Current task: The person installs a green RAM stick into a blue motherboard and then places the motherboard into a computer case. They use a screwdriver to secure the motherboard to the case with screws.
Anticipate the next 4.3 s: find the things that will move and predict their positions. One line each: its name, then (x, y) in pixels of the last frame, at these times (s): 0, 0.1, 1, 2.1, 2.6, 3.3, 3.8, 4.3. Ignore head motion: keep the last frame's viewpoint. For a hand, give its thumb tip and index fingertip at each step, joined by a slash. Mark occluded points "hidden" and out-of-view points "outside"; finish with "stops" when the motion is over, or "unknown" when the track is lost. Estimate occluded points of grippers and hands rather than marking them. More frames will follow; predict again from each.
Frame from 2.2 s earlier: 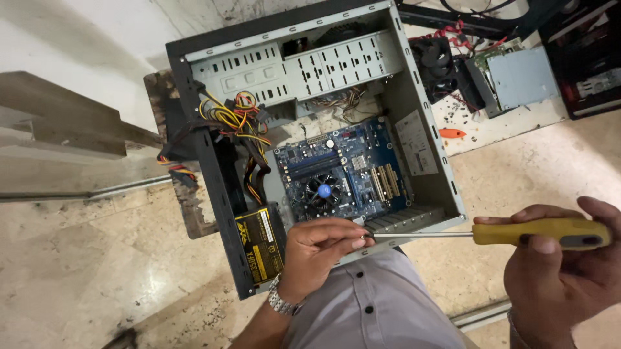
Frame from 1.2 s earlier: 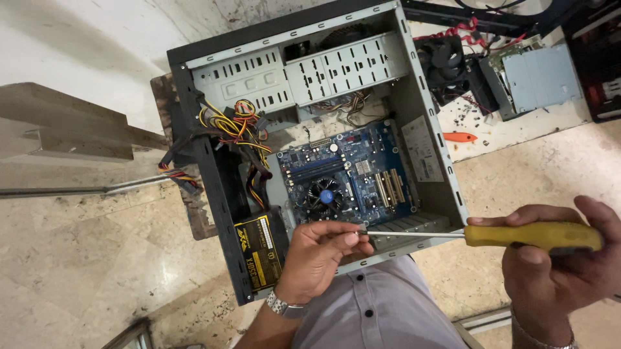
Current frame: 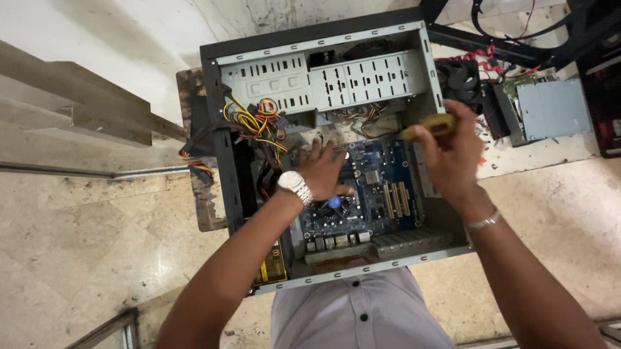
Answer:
yellow-handled screwdriver: (415, 132) (409, 125) (385, 120) (359, 121) (369, 121) (359, 120) stops
left hand: (354, 194)/(343, 156) (355, 194)/(344, 153) (354, 201)/(337, 155) (357, 133)/(354, 109) (362, 134)/(359, 113) (358, 134)/(358, 119) (360, 131)/(357, 118) (362, 128)/(361, 114)
right hand: (417, 129)/(447, 103) (400, 125)/(426, 98) (373, 124)/(392, 95) (364, 125)/(365, 106) (362, 128)/(364, 105) (358, 131)/(358, 104) (354, 131)/(358, 103) (353, 128)/(361, 102)

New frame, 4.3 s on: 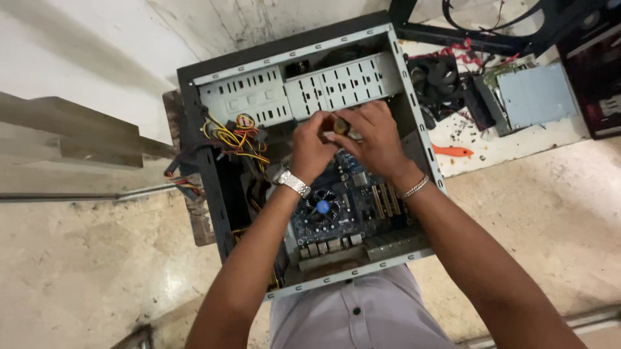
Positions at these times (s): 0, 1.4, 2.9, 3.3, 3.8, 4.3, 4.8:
yellow-handled screwdriver: (340, 126) (336, 146) (422, 179) (418, 196) (436, 189) (491, 161) (502, 134)
left hand: (341, 134)/(339, 120) (344, 213)/(335, 159) (357, 190)/(336, 154) (343, 153)/(344, 153) (342, 158)/(342, 159) (355, 170)/(351, 159) (394, 224)/(379, 203)
right hand: (331, 135)/(334, 110) (346, 131)/(354, 132) (413, 192)/(423, 177) (415, 206)/(421, 193) (432, 199)/(437, 188) (483, 167)/(482, 166) (492, 131)/(488, 133)

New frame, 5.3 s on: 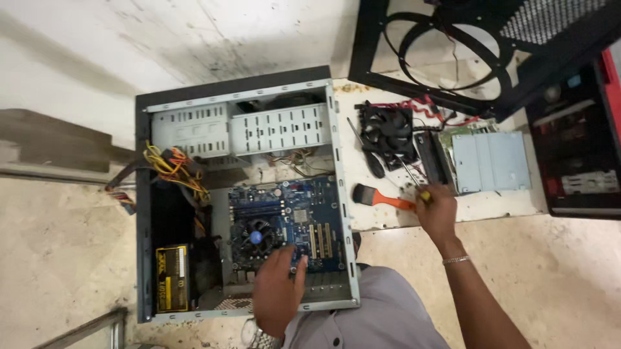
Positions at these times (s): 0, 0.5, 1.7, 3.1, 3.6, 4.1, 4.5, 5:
yellow-handled screwdriver: (422, 192) (447, 163) (419, 206) (282, 292) outside (318, 307) (350, 257) (340, 246)
small metal screw: hidden hidden hidden (190, 298) (216, 299) (233, 293) (256, 286) (268, 275)
left hand: (305, 259)/(294, 246) (306, 261)/(298, 270) (320, 269)/(321, 260) (187, 302)/(194, 293) (214, 303)/(215, 292) (229, 298)/(232, 286) (257, 292)/(250, 283) (260, 286)/(236, 259)
right hand: (419, 191)/(417, 185) (435, 164)/(437, 165) (396, 210)/(402, 207) (286, 316)/(296, 308) outside (341, 305)/(371, 297) (369, 238)/(370, 239) (362, 228)/(362, 226)

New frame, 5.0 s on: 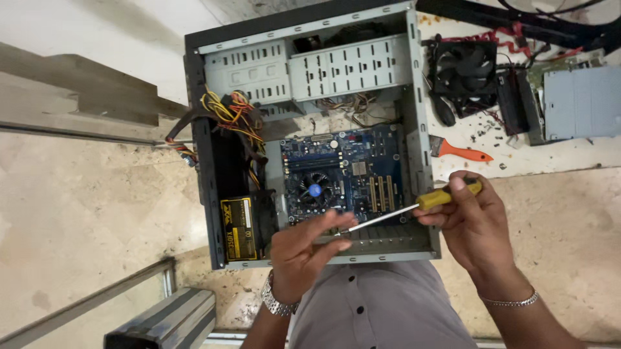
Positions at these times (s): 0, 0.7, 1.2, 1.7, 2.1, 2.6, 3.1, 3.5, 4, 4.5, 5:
yellow-handled screwdriver: (425, 202) (288, 132) (278, 129) (252, 130) (257, 122) (249, 115) (243, 128) (238, 127) (240, 123) stops
left hand: (349, 241)/(329, 213) (263, 218)/(253, 200) (265, 219)/(255, 200) (264, 217)/(254, 198) (273, 148)/(246, 107) (258, 135)/(246, 100) (253, 132)/(247, 112) (246, 134)/(244, 121) (253, 134)/(244, 109) (250, 133)/(243, 119) (260, 137)/(251, 117)
right hand: (454, 182)/(451, 181) (280, 134)/(290, 110) (270, 131)/(277, 110) (245, 134)/(242, 110) (250, 139)/(262, 121) (250, 130)/(263, 122) (243, 132)/(246, 113) (238, 136)/(249, 121) (241, 134)/(248, 116) (241, 132)/(263, 127) (246, 133)/(253, 115)

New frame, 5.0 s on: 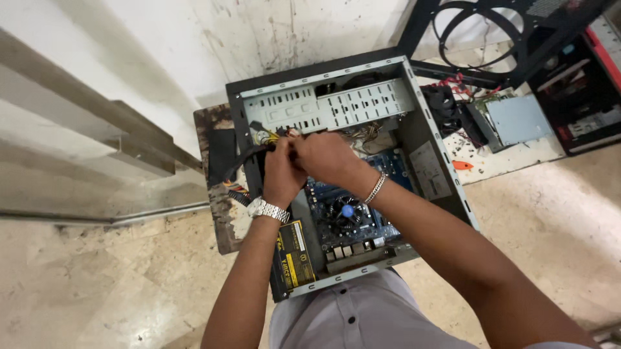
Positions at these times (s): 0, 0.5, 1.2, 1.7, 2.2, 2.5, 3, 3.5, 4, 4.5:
yellow-handled screwdriver: (293, 153) (297, 151) (306, 152) (304, 153) (309, 151) (308, 155) (304, 163) (311, 156) (325, 144) (386, 175)
left hand: (306, 164)/(298, 146) (306, 166)/(299, 145) (312, 151)/(304, 141) (316, 152)/(309, 135) (323, 153)/(319, 142) (310, 158)/(305, 144) (293, 151)/(292, 154) (293, 141)/(303, 156) (303, 129)/(312, 144) (376, 172)/(379, 183)
right hand: (298, 159)/(302, 144) (299, 159)/(307, 147) (300, 156)/(300, 145) (302, 166)/(307, 140) (442, 164)/(444, 166) (439, 168)/(442, 167) (433, 177)/(434, 175) (437, 180)/(438, 179) (468, 159)/(468, 155) (455, 159)/(455, 157)

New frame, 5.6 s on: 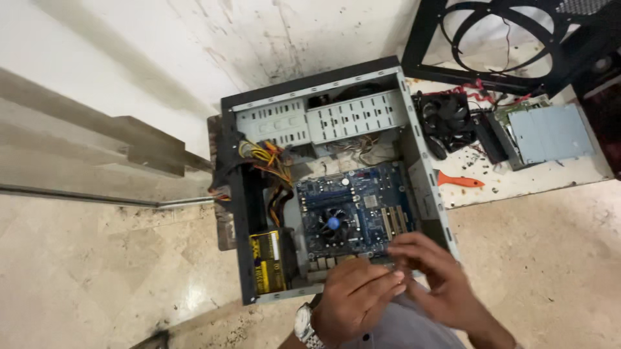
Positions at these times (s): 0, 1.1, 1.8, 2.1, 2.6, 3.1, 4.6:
yellow-handled screwdriver: hidden outside (415, 334) (439, 306) (501, 252) (481, 206) (407, 181)
small metal screw: hidden (339, 314) (318, 304) (334, 294) (391, 259) (402, 217) hidden
left hand: (404, 286)/(401, 277) (332, 311)/(338, 302) (314, 312)/(313, 297) (331, 300)/(330, 290) (388, 266)/(388, 255) (400, 236)/(394, 209) (348, 223)/(345, 209)
right hand: (396, 278)/(385, 254) outside (443, 348)/outside (467, 310)/(525, 318) (521, 259)/(585, 240) (494, 212)/(547, 188) (405, 184)/(415, 167)

